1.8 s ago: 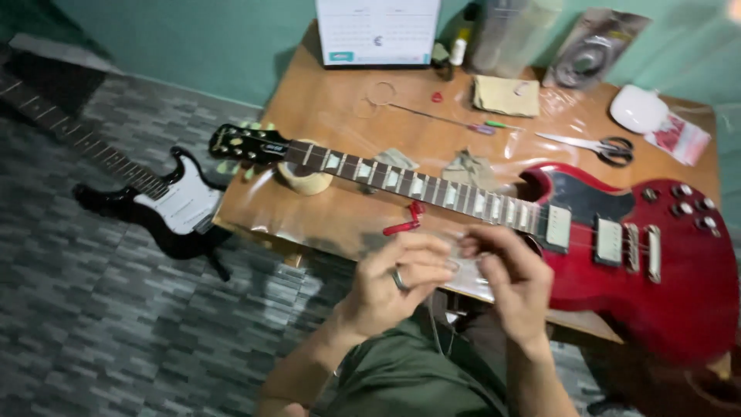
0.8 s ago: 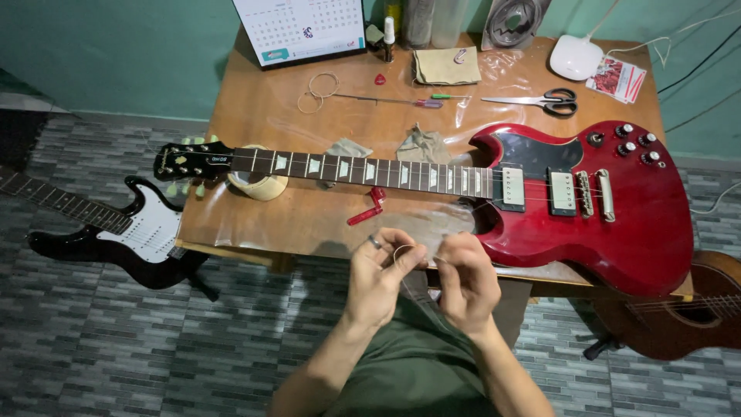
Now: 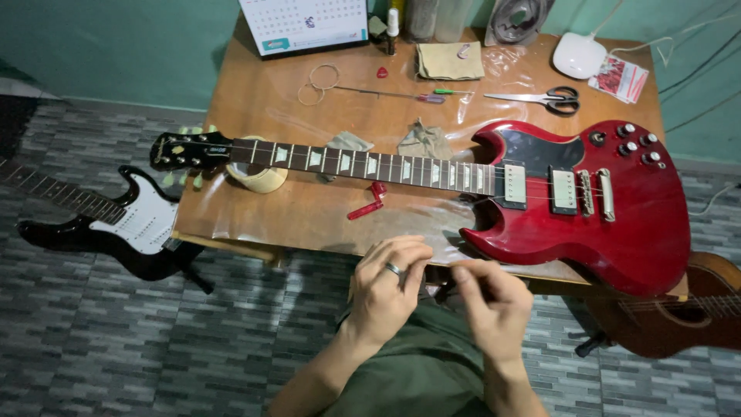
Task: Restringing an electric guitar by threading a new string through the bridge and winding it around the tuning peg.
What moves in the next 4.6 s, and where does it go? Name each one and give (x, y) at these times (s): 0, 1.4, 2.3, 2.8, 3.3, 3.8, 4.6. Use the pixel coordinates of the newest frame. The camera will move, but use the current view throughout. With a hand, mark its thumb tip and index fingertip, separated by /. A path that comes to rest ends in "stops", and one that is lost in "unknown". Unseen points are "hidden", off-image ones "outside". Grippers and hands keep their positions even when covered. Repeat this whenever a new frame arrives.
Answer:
thin metal guitar string: (440, 269) (434, 281) (423, 312) (434, 294) (446, 304) (443, 292) (443, 283)
left hand: (425, 256)/(429, 253) (429, 285)/(410, 301) (423, 303)/(411, 312) (429, 294)/(425, 299) (429, 294)/(426, 301) (434, 295)/(434, 297) (436, 287)/(435, 283)
right hand: (461, 270)/(457, 269) (442, 279)/(440, 279) (436, 304)/(431, 306) (441, 291)/(437, 290) (442, 299)/(449, 298) (452, 292)/(452, 291) (454, 282)/(456, 285)

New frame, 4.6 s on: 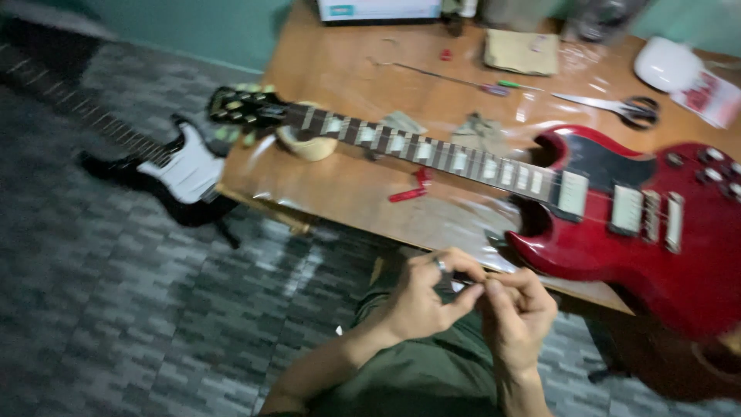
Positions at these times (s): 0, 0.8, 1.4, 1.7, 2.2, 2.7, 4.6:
thin metal guitar string: (485, 281) (450, 312) (472, 283) (462, 303) (432, 331) (439, 296) (686, 230)
left hand: (482, 285)/(481, 280) (439, 314)/(442, 313) (466, 286)/(463, 287) (455, 301)/(450, 300) (426, 328)/(422, 327) (425, 300)/(423, 300) (279, 227)/(276, 226)
right hand: (493, 283)/(494, 286) (458, 309)/(466, 315) (480, 286)/(476, 283) (470, 313)/(467, 315) (440, 333)/(444, 339) (448, 293)/(452, 305) (699, 237)/(699, 235)

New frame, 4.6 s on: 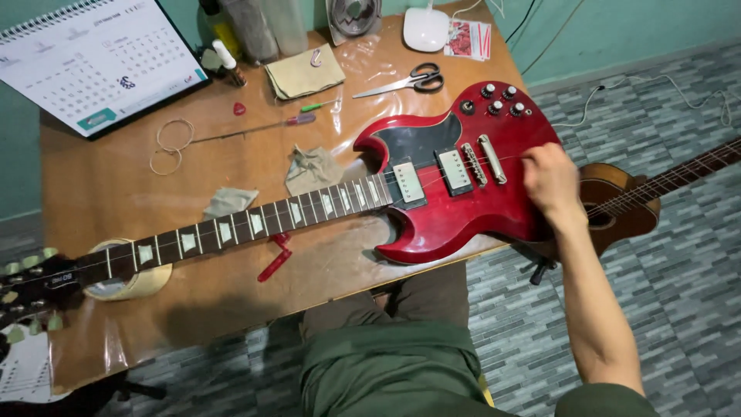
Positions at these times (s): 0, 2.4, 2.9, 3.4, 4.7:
thin metal guitar string: (514, 158) (566, 183) (428, 341) (402, 324) (393, 347)
left hand: (157, 395)/(153, 396) (254, 404)/(251, 401) (432, 361)/(423, 335) (384, 401)/(376, 371) (381, 355)/(385, 354)
right hand: (525, 158)/(524, 157) (569, 174)/(560, 178) (438, 293)/(429, 287) (417, 319)/(412, 321) (403, 338)/(407, 337)

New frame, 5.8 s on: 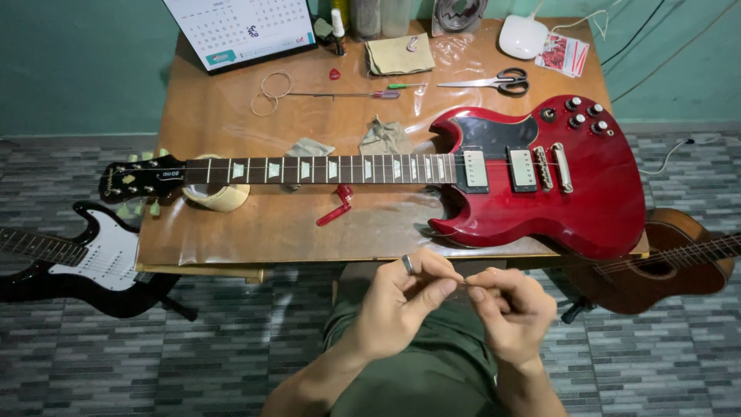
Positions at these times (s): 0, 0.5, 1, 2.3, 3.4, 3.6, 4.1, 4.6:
thin metal guitar string: (462, 283) (452, 302) (359, 312) (436, 320) (436, 288) (440, 269) (422, 322) (449, 274)
left hand: (450, 283)/(458, 282) (446, 305)/(446, 305) (408, 381)/(409, 380) (429, 328)/(435, 351) (433, 271)/(440, 286) (431, 261)/(445, 264) (441, 289)/(453, 290) (448, 279)/(453, 268)
right hand: (475, 288)/(475, 281) (460, 305)/(460, 302) (430, 373)/(438, 374) (448, 315)/(469, 323) (452, 280)/(449, 278) (454, 264)/(449, 255) (455, 264)/(452, 259) (455, 272)/(454, 268)

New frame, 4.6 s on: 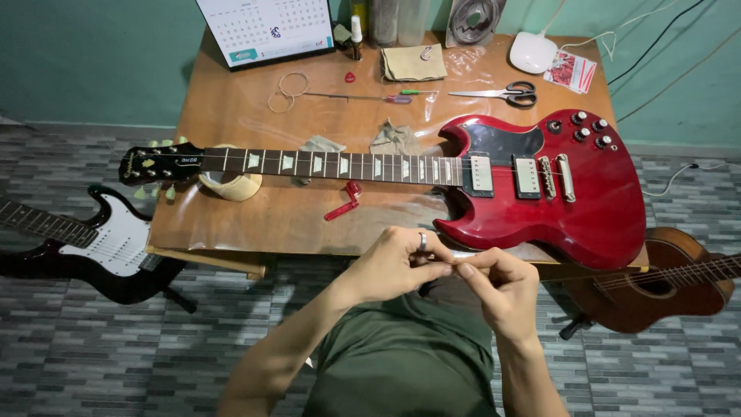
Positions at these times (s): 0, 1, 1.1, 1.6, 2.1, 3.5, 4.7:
left hand: (453, 270)/(458, 261) (442, 239)/(439, 238) (439, 234)/(434, 233) (436, 258)/(439, 253) (439, 255)/(443, 249) (419, 259)/(410, 260) (445, 259)/(445, 257)
right hand: (459, 265)/(459, 262) (463, 257)/(459, 254) (458, 257)/(453, 256) (454, 245)/(445, 239) (458, 253)/(454, 247) (481, 255)/(486, 255) (470, 251)/(462, 243)

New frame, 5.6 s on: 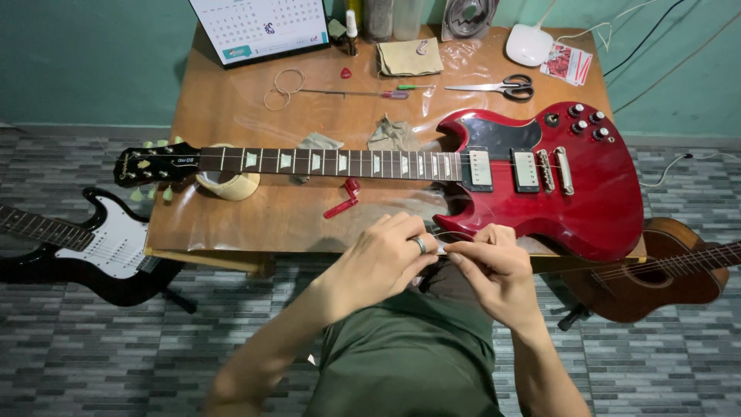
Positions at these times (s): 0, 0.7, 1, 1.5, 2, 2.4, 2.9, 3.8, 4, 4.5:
thin metal guitar string: (445, 246) (435, 259) (440, 263) (438, 265) (444, 284) (452, 259) (449, 261) (441, 261) (446, 267) (435, 267)
left hand: (437, 255)/(425, 252) (422, 254)/(426, 253) (426, 265)/(443, 260) (433, 243)/(421, 263) (432, 274)/(448, 269) (439, 270)/(432, 266) (441, 250)/(422, 269) (434, 257)/(444, 256) (440, 276)/(448, 257) (430, 254)/(429, 258)
right hand: (454, 253)/(449, 248) (442, 252)/(445, 251) (452, 255)/(454, 254) (445, 260)/(446, 260) (468, 254)/(467, 263) (475, 248)/(477, 248) (466, 252)/(463, 253) (443, 254)/(447, 264) (445, 251)/(449, 266) (446, 251)/(448, 258)

